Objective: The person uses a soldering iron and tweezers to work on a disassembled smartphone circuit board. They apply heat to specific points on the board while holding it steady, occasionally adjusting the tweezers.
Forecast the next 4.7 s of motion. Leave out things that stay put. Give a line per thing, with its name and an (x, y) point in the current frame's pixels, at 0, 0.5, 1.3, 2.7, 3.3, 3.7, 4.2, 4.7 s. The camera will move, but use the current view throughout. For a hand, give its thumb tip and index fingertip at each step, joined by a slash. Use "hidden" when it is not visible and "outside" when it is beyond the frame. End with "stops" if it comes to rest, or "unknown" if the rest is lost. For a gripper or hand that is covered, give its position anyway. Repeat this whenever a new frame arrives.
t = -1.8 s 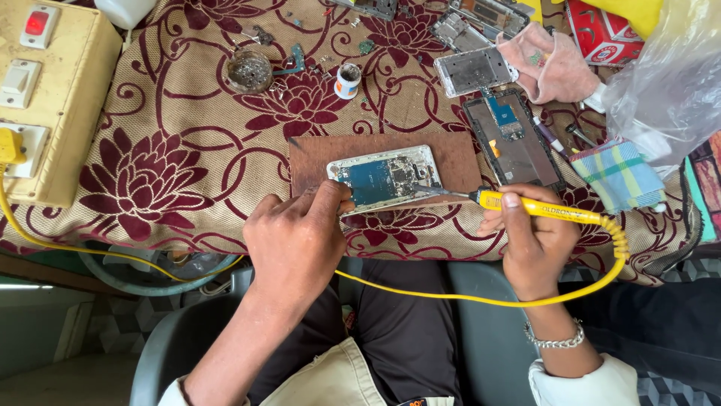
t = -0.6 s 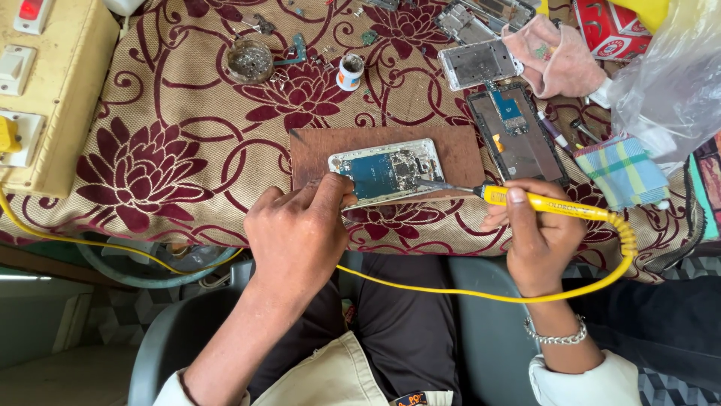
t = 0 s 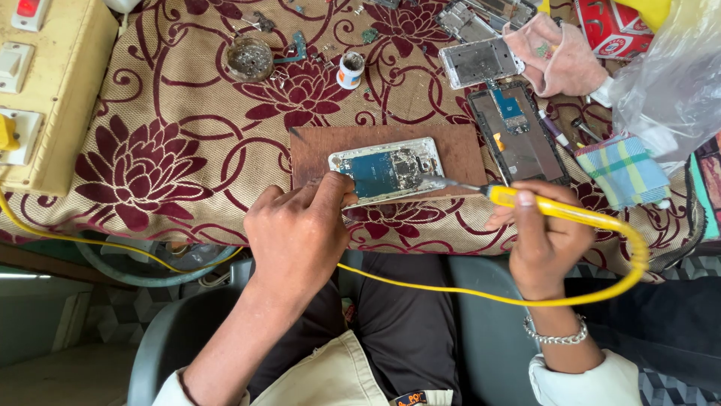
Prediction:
left hand: (340, 189)/(341, 188) (337, 191)/(340, 191) (339, 191)/(342, 191) (327, 205)/(343, 194) (329, 213)/(344, 197) stops
right hand: (525, 194)/(520, 184) (514, 191)/(508, 184) (511, 193)/(506, 186) stops

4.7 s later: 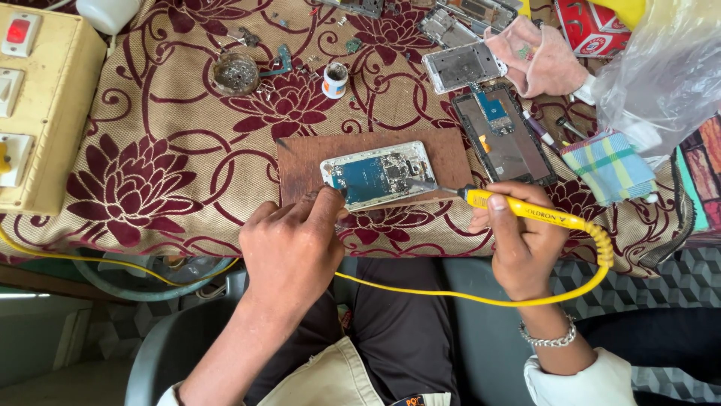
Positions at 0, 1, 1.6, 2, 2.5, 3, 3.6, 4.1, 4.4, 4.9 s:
yellow soldering iron: (484, 200) (474, 204) (469, 206) (469, 209) (469, 211) (466, 213) (464, 213) (467, 212) (466, 214) (462, 217)
orange and black screwdriver: hidden (342, 216) (304, 190) (311, 177) (308, 180) (306, 176) (315, 186) hidden hidden hidden
left hand: (319, 227)/(332, 210) (335, 217)/(349, 203) (301, 186)/(300, 174) (316, 179)/(304, 162) (314, 173)/(285, 142) (310, 170)/(279, 161) (303, 183)/(311, 154) (305, 205)/(336, 157) (299, 204)/(326, 156) (299, 195)/(325, 157)
right hand: (496, 198)/(493, 188) (479, 209)/(478, 193) (473, 212)/(473, 193) (475, 215)/(470, 199) (474, 217)/(471, 200) (468, 220)/(469, 203) (468, 219)/(468, 202) (473, 214)/(471, 201) (473, 220)/(470, 203) (468, 219)/(467, 205)

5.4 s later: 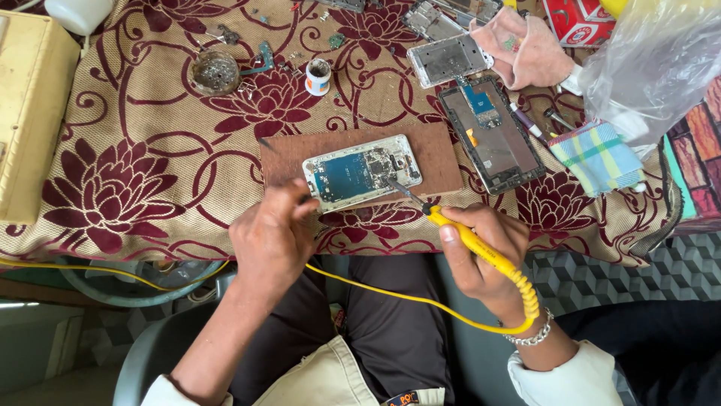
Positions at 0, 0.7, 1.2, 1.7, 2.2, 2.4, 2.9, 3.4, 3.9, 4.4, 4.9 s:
yellow soldering iron: (444, 223) (484, 179) (483, 180) (481, 177) (483, 177) (484, 176) (483, 178) (493, 176) (440, 169) (433, 173) (430, 172)
orange and black screwdriver: hidden (278, 192) (263, 196) (261, 196) (263, 196) (264, 194) (265, 195) (266, 195) (276, 197) stops
left hand: (313, 194)/(296, 188) (284, 188)/(257, 166) (277, 195)/(225, 167) (269, 195)/(222, 168) (271, 195)/(225, 169) (272, 193)/(231, 169) (273, 192)/(233, 169) (273, 192)/(233, 169) (284, 196)/(243, 173) stops
right hand: (447, 223)/(452, 213) (507, 168)/(483, 172) (507, 168)/(479, 174) (503, 166)/(478, 176) (506, 163)/(481, 175) (506, 164)/(481, 174) (505, 166)/(482, 176) (514, 165)/(492, 180) (462, 156)/(443, 164) (449, 160)/(431, 171) (448, 160)/(429, 171)

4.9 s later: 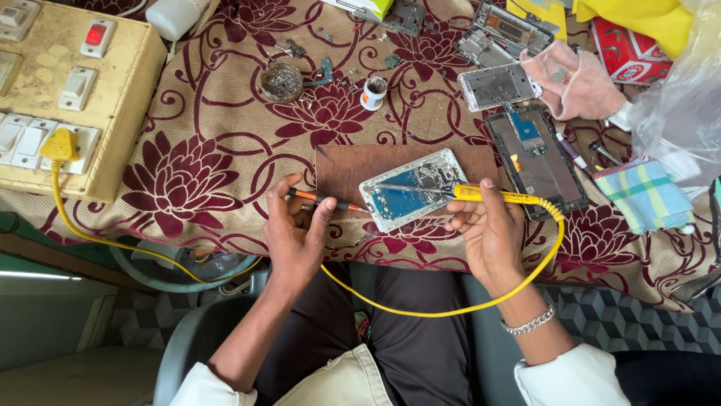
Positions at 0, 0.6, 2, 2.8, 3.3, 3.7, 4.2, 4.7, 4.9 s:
yellow soldering iron: (470, 193) (475, 195) (463, 202) (456, 210) (460, 214) (458, 217) stops
right hand: (489, 182)/(468, 191) (495, 185)/(472, 188) (480, 197)/(465, 193) (468, 210)/(460, 199) (474, 213)/(466, 204) (468, 219)/(463, 207) (461, 224)/(459, 209) (459, 228)/(458, 212) (469, 224)/(464, 209)

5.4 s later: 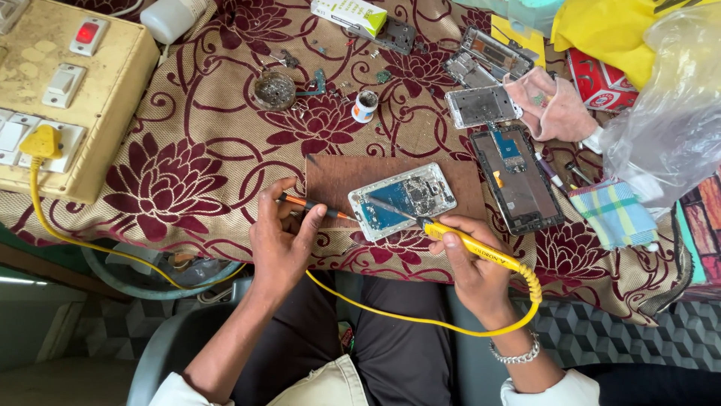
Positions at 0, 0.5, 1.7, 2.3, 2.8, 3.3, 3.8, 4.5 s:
yellow soldering iron: (440, 232) (443, 230) (447, 230) (452, 220) (454, 217) (454, 218) (455, 220) (449, 223)
right hand: (448, 236)/(445, 220) (451, 234)/(448, 218) (461, 230)/(453, 219) (471, 216)/(454, 211) (473, 214)/(459, 207) (472, 216)/(458, 210) (474, 218)/(460, 211) (464, 223)/(455, 213)

